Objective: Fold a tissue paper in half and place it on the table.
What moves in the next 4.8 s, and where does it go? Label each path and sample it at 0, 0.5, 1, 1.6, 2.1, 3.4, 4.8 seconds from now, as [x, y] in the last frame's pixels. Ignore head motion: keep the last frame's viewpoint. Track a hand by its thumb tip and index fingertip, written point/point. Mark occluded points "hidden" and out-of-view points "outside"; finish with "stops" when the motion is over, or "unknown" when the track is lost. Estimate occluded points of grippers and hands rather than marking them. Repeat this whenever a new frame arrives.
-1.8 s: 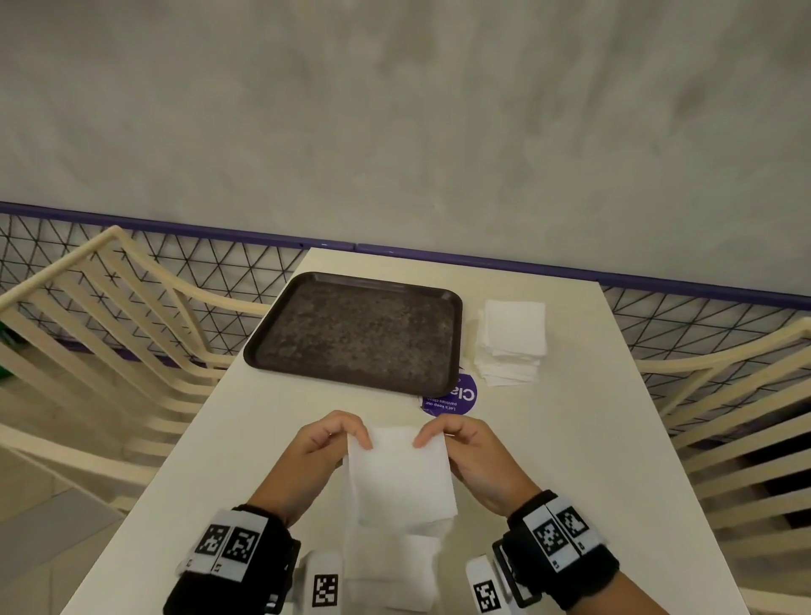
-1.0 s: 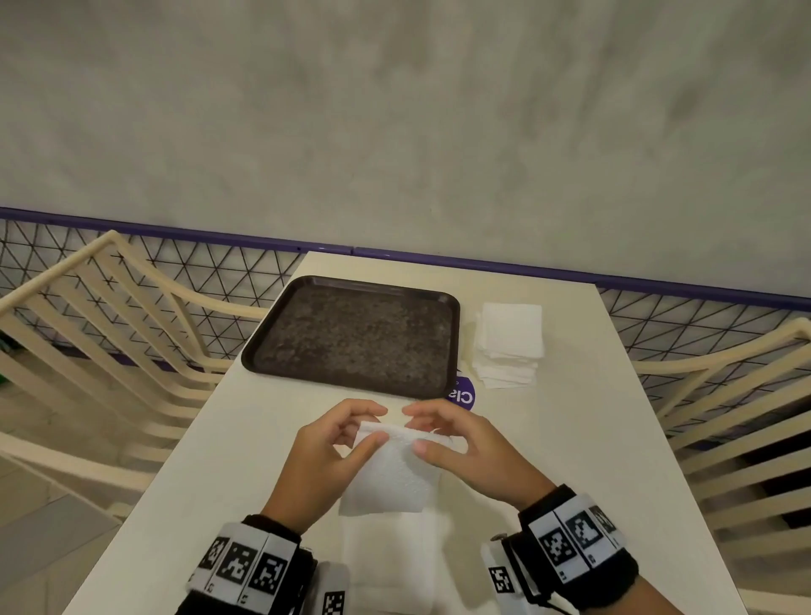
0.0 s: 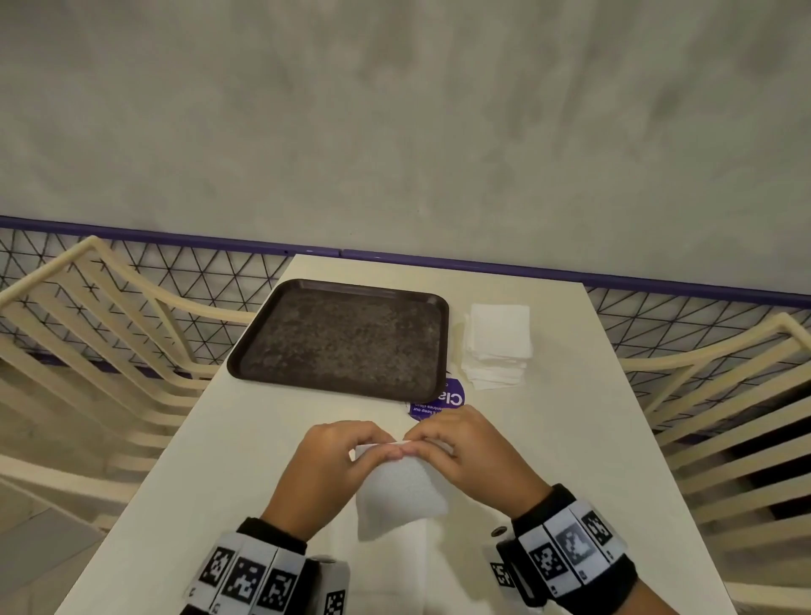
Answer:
white tissue paper: [399, 491] [408, 457] [495, 328] stops
white tissue paper: [380, 571] [380, 571] [380, 571] [382, 478] [410, 465] [412, 474] [414, 486]
left hand: [402, 450]/[401, 453] [392, 420]/[394, 430] [369, 500]/[345, 482] [363, 499]/[350, 493] [387, 452]/[386, 435] [361, 421]/[372, 434] [378, 441]/[376, 443]
right hand: [406, 445]/[398, 448] [427, 451]/[422, 446] [515, 336]/[516, 334] [516, 336]/[543, 320] [427, 419]/[414, 458] [447, 431]/[428, 446] [423, 435]/[420, 439]

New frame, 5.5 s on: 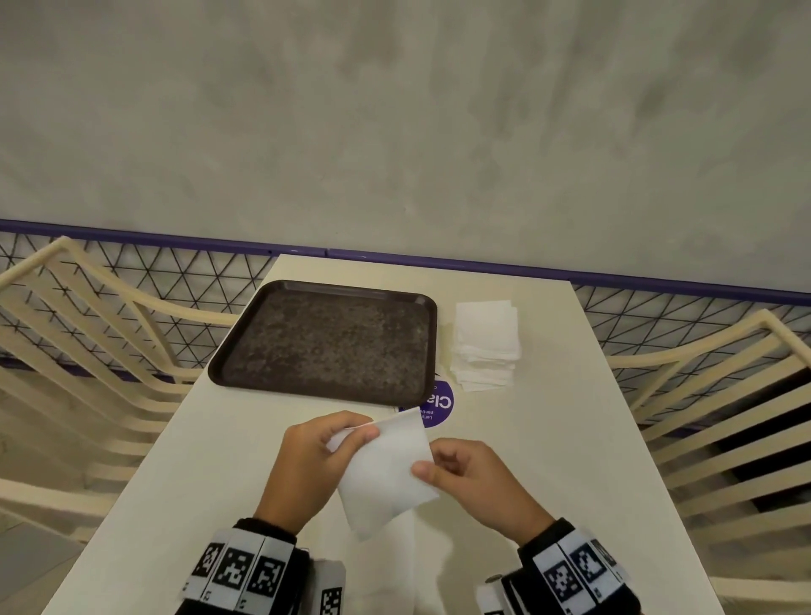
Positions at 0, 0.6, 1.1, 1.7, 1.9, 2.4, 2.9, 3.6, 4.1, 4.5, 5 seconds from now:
white tissue paper: [385, 470] [484, 322] stops
white tissue paper: [367, 567] [367, 567] [370, 470] [395, 427] [393, 436] [404, 467] [413, 505] [379, 510] [393, 523] [406, 511] [471, 366]
left hand: [378, 432]/[378, 438] [346, 499]/[313, 480] [339, 485]/[331, 484] [365, 440]/[360, 414] [363, 438]/[363, 423] [363, 452]/[378, 447] [358, 441]/[374, 459] [385, 467]/[383, 450] [367, 459]/[388, 462] [401, 459]/[404, 465] [365, 474]/[342, 464]
right hand: [407, 465]/[416, 475] [504, 329]/[506, 330] [503, 328]/[523, 321] [427, 421]/[390, 446] [404, 444]/[393, 444] [423, 454]/[410, 440] [431, 446]/[430, 456] [389, 452]/[386, 452] [415, 450]/[397, 449] [426, 452]/[441, 457] [487, 377]/[496, 377]

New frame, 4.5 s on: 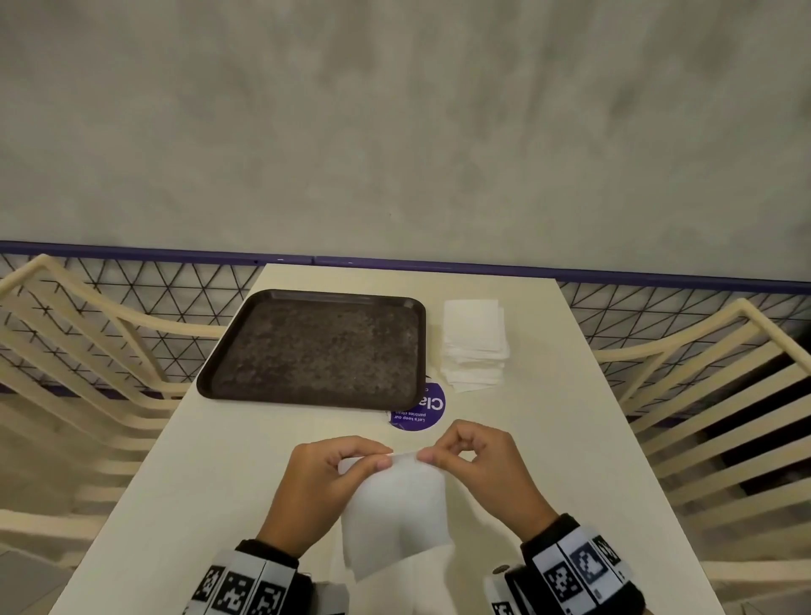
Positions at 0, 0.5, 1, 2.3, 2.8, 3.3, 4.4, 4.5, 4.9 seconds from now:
white tissue paper: [395, 512] [455, 375] [472, 321] stops
white tissue paper: [374, 590] [374, 590] [382, 514] [388, 467] [403, 468] [410, 485] [393, 467] [392, 468] [398, 474]
left hand: [393, 463]/[396, 468] [359, 480]/[336, 471] [359, 512]/[341, 513] [363, 449]/[369, 453] [365, 448]/[386, 439] [348, 421]/[380, 432] [379, 450]/[373, 420] [383, 454]/[376, 423] [387, 444]/[392, 439]
right hand: [417, 454]/[433, 459] [476, 377]/[484, 376] [491, 320]/[501, 322] [411, 469]/[406, 459] [424, 452]/[411, 437] [434, 444]/[438, 455] [449, 415]/[412, 404] [425, 416]/[406, 414] [408, 438]/[404, 438]

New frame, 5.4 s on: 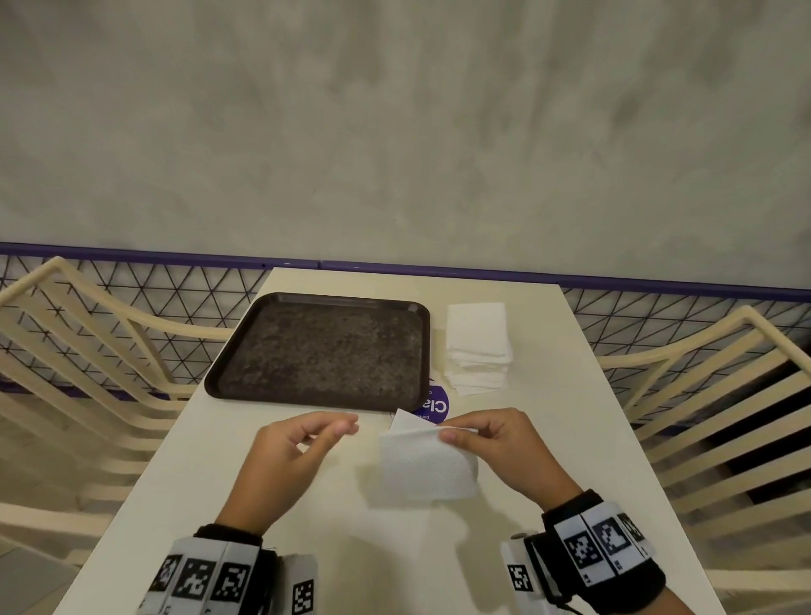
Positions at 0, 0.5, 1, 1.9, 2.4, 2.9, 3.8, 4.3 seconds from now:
white tissue paper: [428, 463] [407, 499] [422, 458] [477, 328] stops
white tissue paper: [389, 492] [389, 492] [389, 492] [417, 442] [433, 392] [482, 445] [543, 494] [458, 464]
left hand: [359, 423]/[365, 422] [405, 452]/[411, 451] [405, 420]/[414, 417] [395, 459]/[386, 459] [407, 427]/[399, 406] [424, 449]/[434, 427] [438, 467]/[445, 438] [400, 426]/[415, 427]
right hand: [441, 435]/[434, 424] [424, 446]/[416, 442] [441, 435]/[451, 452] [496, 325]/[516, 318] [455, 405]/[448, 432] [464, 445]/[446, 433] [494, 445]/[480, 442] [480, 442]/[477, 455]

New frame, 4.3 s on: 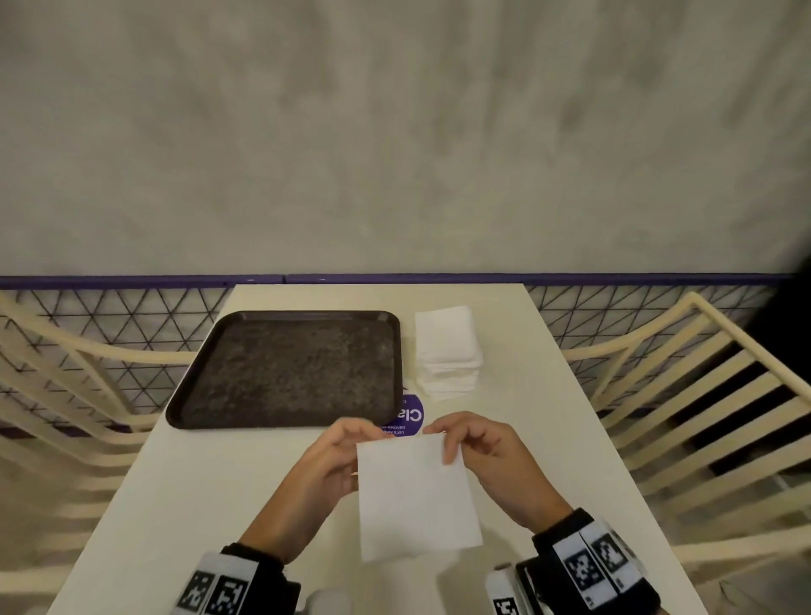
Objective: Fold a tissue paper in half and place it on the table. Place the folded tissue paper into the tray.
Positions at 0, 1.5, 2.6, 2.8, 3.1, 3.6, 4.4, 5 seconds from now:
white tissue paper: [416, 496] [444, 447] [447, 340] hidden hidden hidden hidden hidden
stack of folded white tissues: [447, 355] [447, 355] [447, 356] [449, 361] [455, 379] [433, 401] [272, 420] [281, 406]
left hand: [370, 446]/[386, 445] [428, 427]/[431, 423] [444, 324]/[439, 351] [450, 336]/[450, 354] [447, 356]/[432, 381] [396, 369]/[396, 389] [239, 406]/[269, 404] [254, 388]/[285, 394]
right hand: [452, 453]/[448, 468] [451, 426]/[458, 391] [455, 322]/[474, 344] [452, 332]/[450, 361] [451, 359]/[446, 383] [445, 386]/[427, 393] [291, 409]/[313, 359] [294, 406]/[314, 371]

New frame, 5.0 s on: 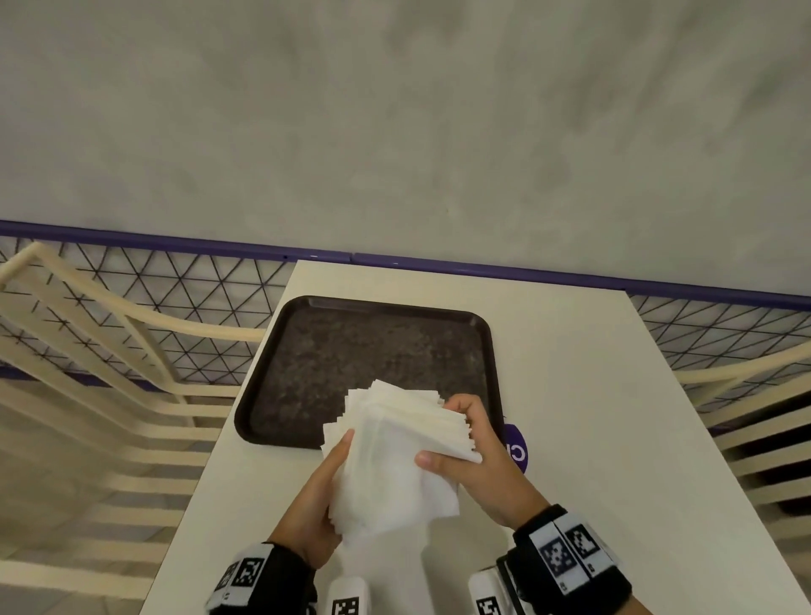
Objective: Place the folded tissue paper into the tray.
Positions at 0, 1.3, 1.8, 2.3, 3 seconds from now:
stack of folded white tissues: [397, 460] [346, 370] [340, 373] [349, 366] [341, 364]
left hand: [363, 432]/[396, 439] [334, 361]/[336, 366] [329, 361]/[295, 350] [348, 349]/[320, 323] [406, 351]/[394, 337]
right hand: [418, 465]/[439, 417] [459, 350]/[457, 344] [432, 357]/[454, 350] [447, 336]/[488, 340] [465, 335]/[490, 337]

